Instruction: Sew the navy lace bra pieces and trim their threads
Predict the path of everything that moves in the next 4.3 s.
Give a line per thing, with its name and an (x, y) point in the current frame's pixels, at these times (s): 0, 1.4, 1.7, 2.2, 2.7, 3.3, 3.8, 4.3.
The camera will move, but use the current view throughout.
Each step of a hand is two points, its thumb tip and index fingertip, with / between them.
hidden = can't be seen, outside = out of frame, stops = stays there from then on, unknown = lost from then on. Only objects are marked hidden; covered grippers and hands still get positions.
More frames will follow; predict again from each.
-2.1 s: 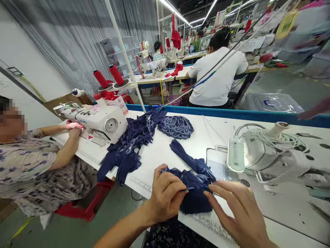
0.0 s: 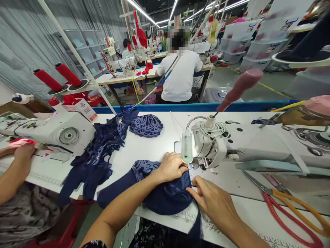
navy lace bra: (160, 189) (157, 184) (157, 181) (159, 180) (160, 178) stops
left hand: (187, 168)/(186, 168) (188, 189)/(190, 177) (188, 187)/(190, 176) (190, 182)/(192, 172) (191, 178)/(193, 171) (191, 177)/(193, 169) (191, 178)/(193, 169) (190, 177)/(192, 172)
right hand: (189, 187)/(193, 188) (188, 168)/(184, 165) (205, 174)/(199, 176) (204, 175)/(197, 175) (205, 177)/(197, 178) (210, 173)/(209, 170) (211, 172)/(206, 170) (204, 174)/(202, 176)

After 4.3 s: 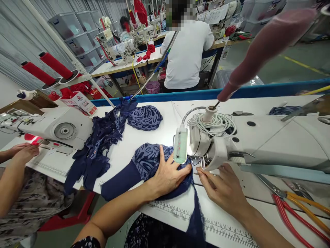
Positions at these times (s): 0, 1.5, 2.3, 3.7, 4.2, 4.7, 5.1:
navy lace bra: (157, 174) (158, 171) (158, 171) (162, 169) (160, 166) (163, 167) (165, 166)
left hand: (186, 173)/(190, 168) (186, 175)/(190, 170) (187, 175)/(190, 171) (185, 167)/(188, 166) (175, 168)/(186, 166) (184, 175)/(189, 174) (185, 181)/(191, 174)
right hand: (202, 171)/(199, 174) (196, 193)/(191, 187) (197, 193)/(191, 185) (197, 198)/(199, 201) (206, 212)/(191, 200) (207, 198)/(186, 187) (205, 194)/(186, 189)

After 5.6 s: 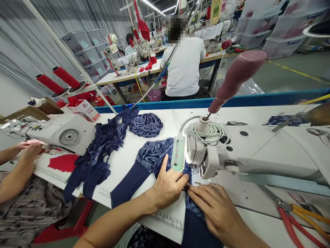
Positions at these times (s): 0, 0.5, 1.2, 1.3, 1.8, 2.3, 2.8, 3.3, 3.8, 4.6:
navy lace bra: (165, 172) (166, 170) (168, 170) (168, 169) (166, 171) (164, 164) (162, 161) (162, 156) stops
right hand: (204, 202)/(187, 194) (206, 204)/(188, 195) (207, 200)/(188, 191) (207, 199)/(189, 188) (195, 198)/(185, 188) (198, 198)/(187, 188) (197, 202)/(185, 191) (196, 197)/(185, 186) (197, 202)/(186, 192) (197, 200)/(186, 190)

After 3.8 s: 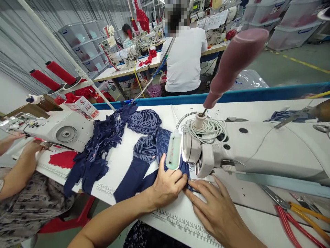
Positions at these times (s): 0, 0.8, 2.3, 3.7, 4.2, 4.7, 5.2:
navy lace bra: (159, 154) (158, 153) (157, 152) (133, 168) (123, 172) (151, 192) (152, 187)
left hand: (181, 178)/(186, 175) (182, 178)/(187, 179) (179, 179)/(187, 176) (149, 187)/(157, 190) (128, 189)/(130, 179) (162, 151)/(169, 143) (187, 181)/(185, 157)
right hand: (193, 198)/(182, 189) (193, 197)/(183, 187) (199, 180)/(188, 174) (170, 185)/(149, 173) (136, 185)/(135, 188) (180, 192)/(180, 177) (190, 195)/(182, 189)

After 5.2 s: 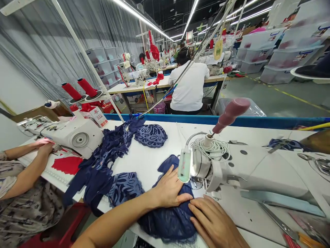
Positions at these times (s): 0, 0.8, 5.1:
navy lace bra: (157, 203) (156, 194) outside
left hand: (193, 200)/(191, 174) (187, 196)/(191, 184) (159, 222)/(161, 216)
right hand: (197, 215)/(188, 207) (199, 210)/(190, 201) outside/(234, 233)

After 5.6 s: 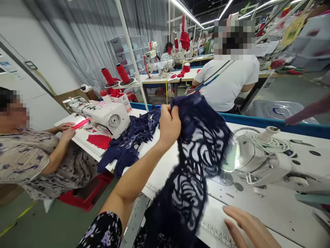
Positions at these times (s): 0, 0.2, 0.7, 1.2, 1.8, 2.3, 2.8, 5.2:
navy lace bra: (191, 165) (183, 162) (183, 159) (187, 156) (196, 156) (194, 154) (194, 154) (199, 232)
left hand: (170, 108)/(172, 112) (166, 122)/(166, 117) (197, 188)/(201, 174) (213, 194)/(209, 168) (228, 195)/(221, 171) (217, 188)/(222, 182) (211, 187)/(223, 180) (193, 206)/(191, 203)

